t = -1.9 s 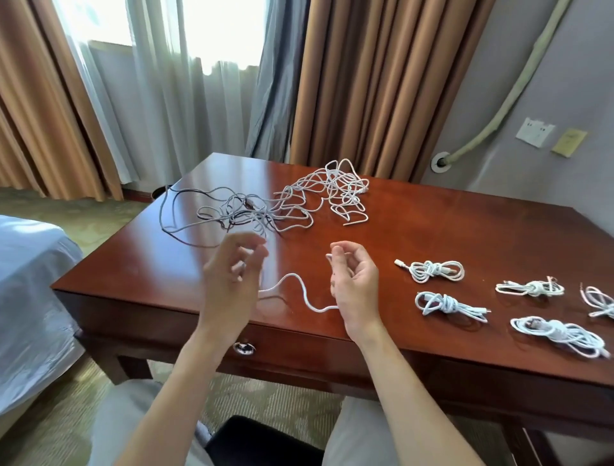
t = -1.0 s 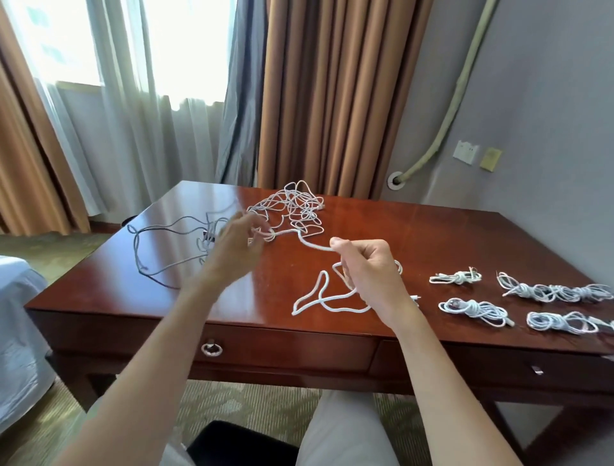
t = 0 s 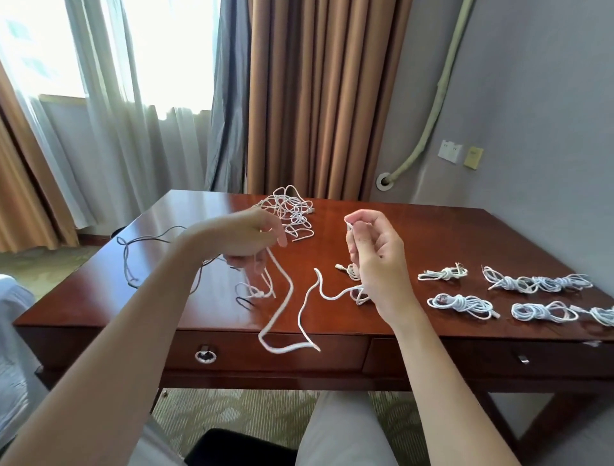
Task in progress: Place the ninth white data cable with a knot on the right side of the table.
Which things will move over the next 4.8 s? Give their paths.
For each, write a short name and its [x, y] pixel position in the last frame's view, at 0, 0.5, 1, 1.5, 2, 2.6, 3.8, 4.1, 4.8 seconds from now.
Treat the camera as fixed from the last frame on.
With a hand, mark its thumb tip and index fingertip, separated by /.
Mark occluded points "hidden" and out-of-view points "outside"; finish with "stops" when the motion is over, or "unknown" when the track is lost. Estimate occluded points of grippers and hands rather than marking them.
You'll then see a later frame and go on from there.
white data cable: [287, 300] [333, 276] [331, 278] [307, 319] [311, 334] [308, 341] [307, 304] [300, 313] [299, 351]
left hand: [271, 235]/[283, 246] [321, 223]/[312, 249] [298, 256]/[301, 277] [311, 293]/[320, 288] [302, 292]/[315, 321] [310, 313]/[316, 336] [296, 311]/[287, 319] [270, 298]/[271, 328] [293, 327]/[288, 356]
right hand: [355, 223]/[345, 223] [351, 219]/[338, 225] [349, 259]/[336, 269] [325, 278]/[312, 269] [319, 292]/[331, 332] [311, 304]/[312, 339] [323, 306]/[306, 319] [326, 302]/[315, 330] [310, 315]/[290, 357]

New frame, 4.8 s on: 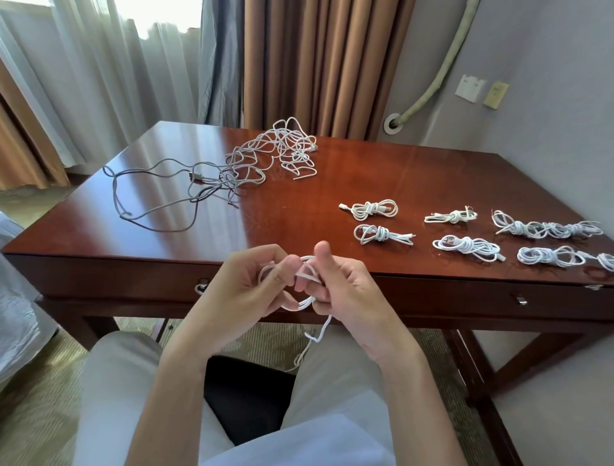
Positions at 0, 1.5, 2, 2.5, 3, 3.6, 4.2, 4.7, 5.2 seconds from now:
white data cable: [302, 281] [305, 295] [306, 270] [302, 299] [299, 313] [287, 259] [296, 298] [283, 310] [284, 332]
left hand: [297, 256]/[291, 286] [287, 261]/[304, 290] [287, 252]/[293, 266] [298, 260]/[291, 299] [295, 263]/[290, 301] [249, 238]/[261, 266] [287, 255]/[271, 304] [291, 261]/[298, 305] [290, 262]/[283, 321]
right hand: [316, 244]/[292, 287] [307, 256]/[303, 301] [329, 241]/[333, 289] [309, 262]/[311, 300] [298, 271]/[301, 306] [290, 262]/[279, 277] [302, 267]/[282, 305] [294, 279]/[277, 260] [280, 289]/[302, 328]

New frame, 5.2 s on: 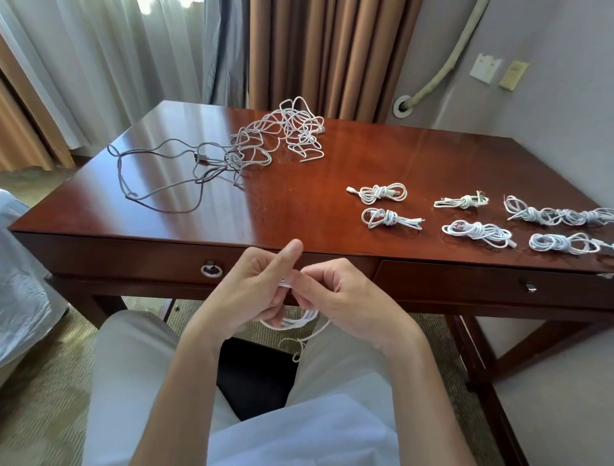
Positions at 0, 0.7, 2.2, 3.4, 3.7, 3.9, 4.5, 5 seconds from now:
white data cable: [291, 312] [293, 293] [279, 270] [267, 275] [274, 291] [267, 300] [274, 286] [278, 297]
left hand: [298, 242]/[290, 301] [289, 228]/[283, 281] [266, 227]/[236, 269] [235, 211]/[241, 269] [267, 225]/[258, 280] [286, 231]/[270, 285] [266, 228]/[245, 276] [295, 251]/[277, 287]
right hand: [287, 269]/[309, 309] [303, 244]/[303, 288] [296, 256]/[288, 283] [284, 269]/[263, 274] [287, 269]/[274, 281] [277, 268]/[267, 281] [281, 283]/[278, 289] [284, 279]/[279, 287]

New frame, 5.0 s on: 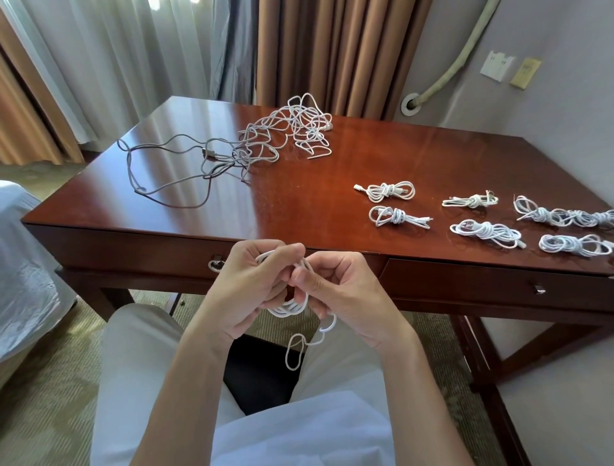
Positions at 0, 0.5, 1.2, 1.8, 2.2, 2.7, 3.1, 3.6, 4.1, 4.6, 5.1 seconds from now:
white data cable: [286, 293] [287, 284] [293, 294] [283, 287] [289, 299] [301, 307] [304, 301] [286, 260] [297, 269] [303, 265] [291, 228]
left hand: [304, 247]/[285, 283] [296, 242]/[283, 283] [285, 272]/[296, 292] [285, 235]/[255, 277] [298, 226]/[279, 301] [316, 236]/[302, 300] [321, 228]/[300, 294] [277, 212]/[257, 255] [294, 217]/[299, 265] [294, 265]/[291, 270] [281, 229]/[284, 226]
right hand: [293, 275]/[287, 283] [298, 288]/[290, 292] [304, 268]/[298, 291] [294, 262]/[300, 302] [291, 273]/[312, 304] [289, 278]/[310, 306] [288, 268]/[307, 299] [297, 242]/[283, 267] [300, 238]/[310, 275] [304, 227]/[321, 266] [319, 226]/[306, 245]

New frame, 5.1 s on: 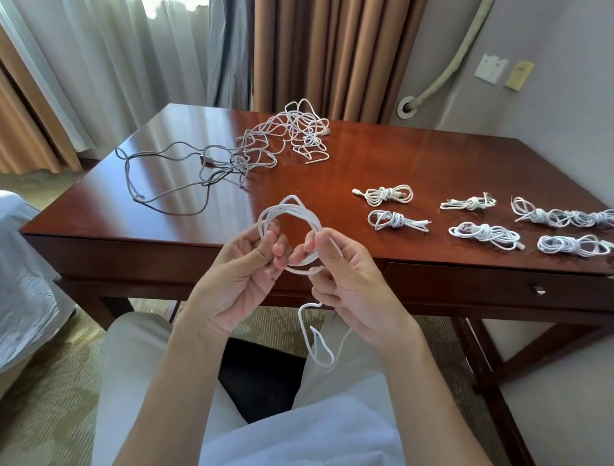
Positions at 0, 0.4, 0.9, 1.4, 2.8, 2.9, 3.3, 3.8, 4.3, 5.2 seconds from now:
white data cable: [291, 235] [290, 254] [281, 254] [295, 257] [326, 261] [322, 263] [302, 284] [285, 225] [297, 269] [278, 239]
left hand: [281, 236]/[283, 233] [263, 217]/[293, 255] [254, 220]/[231, 262] [283, 220]/[263, 262] [335, 247]/[338, 256] [330, 253]/[320, 273] [297, 239]/[273, 277] [258, 186]/[279, 239] [296, 222]/[273, 260] [257, 193]/[250, 254]
right hand: [318, 233]/[305, 252] [323, 239]/[316, 266] [326, 239]/[297, 243] [315, 235]/[310, 264] [309, 284]/[321, 284] [305, 291]/[322, 295] [302, 282]/[316, 285] [291, 255]/[280, 263] [289, 259]/[290, 256] [276, 270]/[265, 261]

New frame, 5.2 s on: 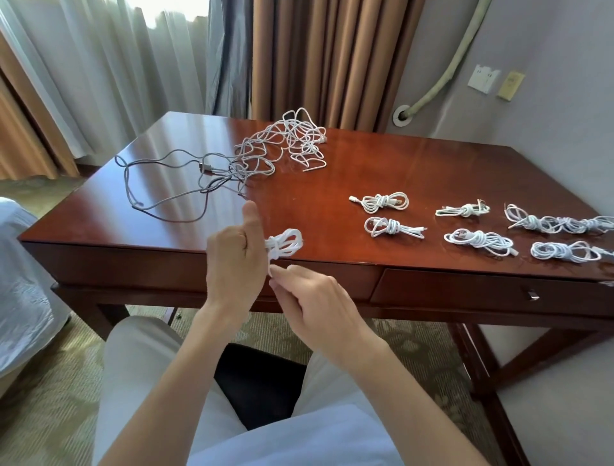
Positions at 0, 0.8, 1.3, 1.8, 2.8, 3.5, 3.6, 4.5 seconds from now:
white data cable: [276, 246] [281, 275] [267, 257] [293, 289] [292, 291] [292, 294] [289, 291] [278, 293]
left hand: [256, 201]/[249, 261] [262, 217]/[264, 280] [241, 206]/[239, 263] [274, 234]/[278, 291] [270, 235]/[276, 289] [285, 237]/[275, 289] [280, 231]/[275, 288] [274, 240]/[258, 292]
right hand: [274, 277]/[263, 268] [292, 272]/[276, 264] [260, 292]/[273, 313] [294, 275]/[286, 275] [306, 264]/[303, 263] [292, 271]/[292, 270] [293, 271]/[286, 267] [290, 273]/[284, 277]

